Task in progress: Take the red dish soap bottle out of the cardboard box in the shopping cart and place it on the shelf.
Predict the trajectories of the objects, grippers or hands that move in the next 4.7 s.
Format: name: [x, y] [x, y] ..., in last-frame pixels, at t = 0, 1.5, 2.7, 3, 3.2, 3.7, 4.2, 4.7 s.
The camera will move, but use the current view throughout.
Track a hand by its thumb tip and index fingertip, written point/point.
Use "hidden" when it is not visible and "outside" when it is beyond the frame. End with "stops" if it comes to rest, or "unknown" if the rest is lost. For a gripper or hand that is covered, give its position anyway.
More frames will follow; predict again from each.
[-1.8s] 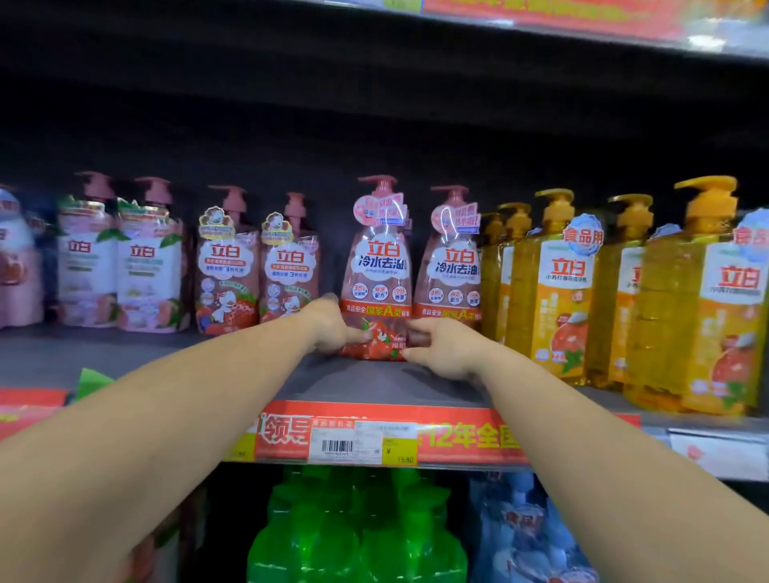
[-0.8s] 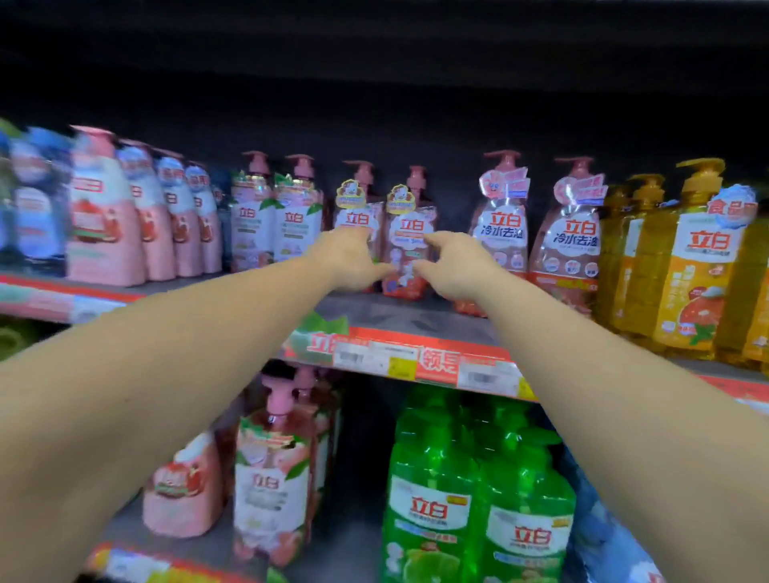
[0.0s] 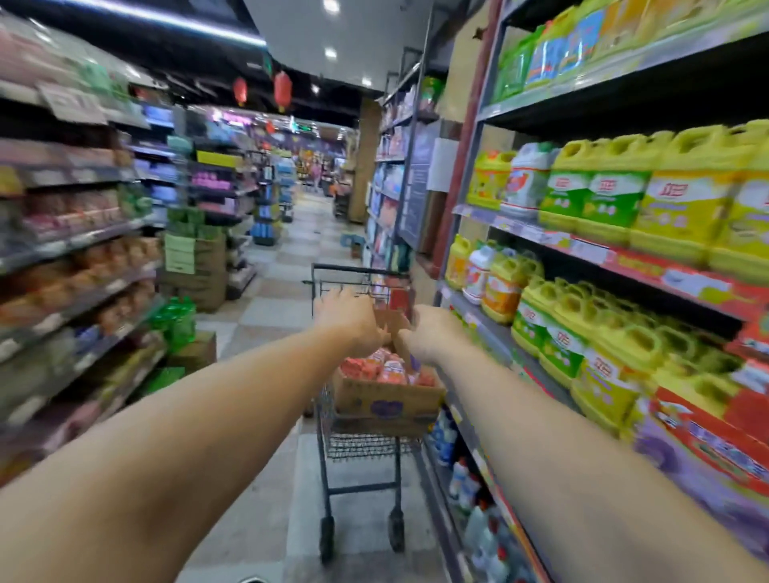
pink dish soap pump bottle with red label: hidden [360, 326] [382, 309] [413, 303] [450, 319] [700, 497] hidden hidden
left hand: [395, 331]/[363, 313] [360, 339]/[348, 332] [374, 327]/[368, 321] [399, 329]/[403, 318] [429, 348]/[442, 335] [629, 564]/[682, 531] unknown
right hand: [396, 327]/[413, 316] [371, 348]/[379, 347] [383, 314]/[385, 320] [416, 311]/[423, 315] [454, 329]/[460, 332] [695, 530]/[760, 546] unknown

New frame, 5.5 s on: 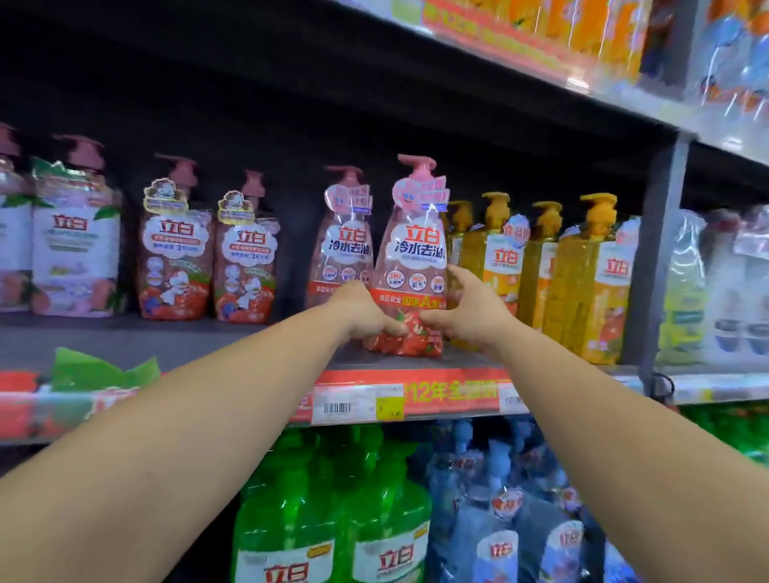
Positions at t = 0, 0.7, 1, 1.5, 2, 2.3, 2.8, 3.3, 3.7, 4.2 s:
left hand: [408, 332]/[381, 312] [408, 328]/[379, 308] [357, 299]/[330, 277] unknown
right hand: [419, 316]/[441, 268] [433, 312]/[457, 298] [382, 293]/[403, 276] unknown

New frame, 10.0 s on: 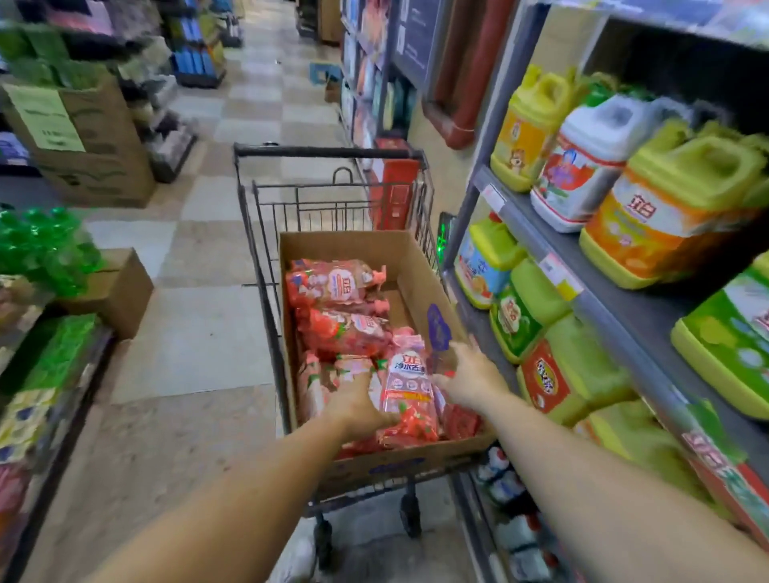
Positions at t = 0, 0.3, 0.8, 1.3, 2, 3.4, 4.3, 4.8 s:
pink dish soap pump bottle with red label: [408, 393] [406, 384] [404, 383] [427, 335] hidden hidden hidden hidden
left hand: [403, 417]/[366, 375] [420, 420]/[390, 414] [418, 416]/[390, 410] [426, 413]/[407, 366] unknown
right hand: [429, 376]/[448, 346] [403, 375]/[426, 354] [380, 367]/[418, 345] [409, 327]/[444, 316] unknown

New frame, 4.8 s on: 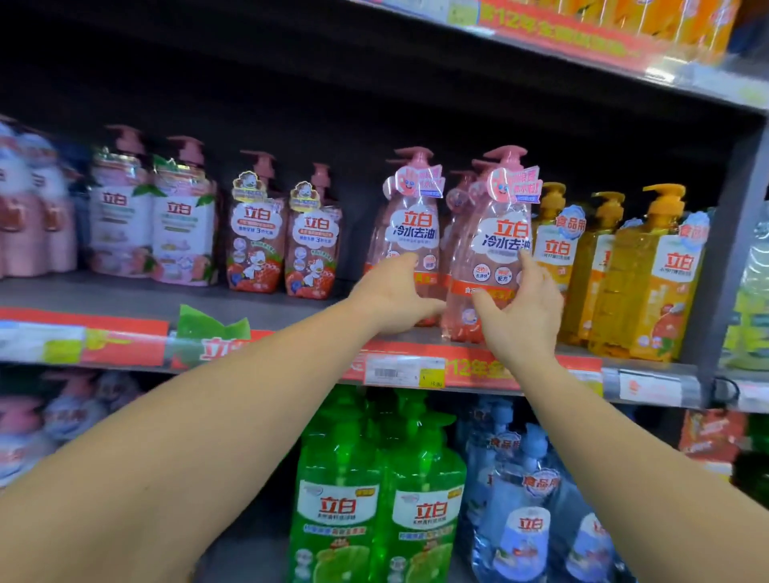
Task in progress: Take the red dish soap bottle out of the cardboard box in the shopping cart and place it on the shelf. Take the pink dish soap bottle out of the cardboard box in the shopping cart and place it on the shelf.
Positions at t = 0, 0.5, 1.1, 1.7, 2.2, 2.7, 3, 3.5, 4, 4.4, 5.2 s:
left hand: [446, 305]/[419, 261] outside unknown
right hand: [474, 288]/[519, 248] outside unknown

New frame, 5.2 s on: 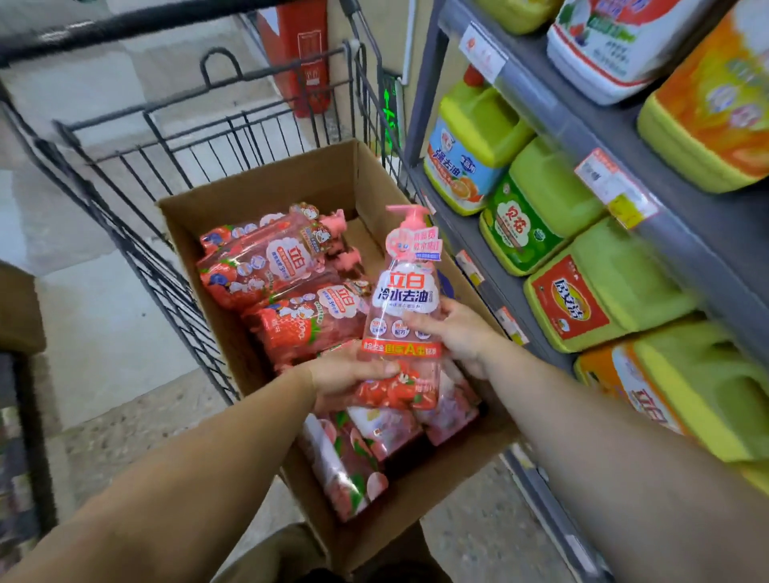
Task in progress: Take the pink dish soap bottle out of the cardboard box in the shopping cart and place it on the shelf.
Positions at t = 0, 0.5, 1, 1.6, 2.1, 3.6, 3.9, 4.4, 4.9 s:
pink dish soap pump bottle with red label: [402, 315] [564, 418] hidden hidden hidden hidden hidden hidden hidden
left hand: [402, 380]/[410, 359] [493, 490]/[519, 442] unknown
right hand: [399, 323]/[404, 310] [544, 404]/[558, 381] unknown

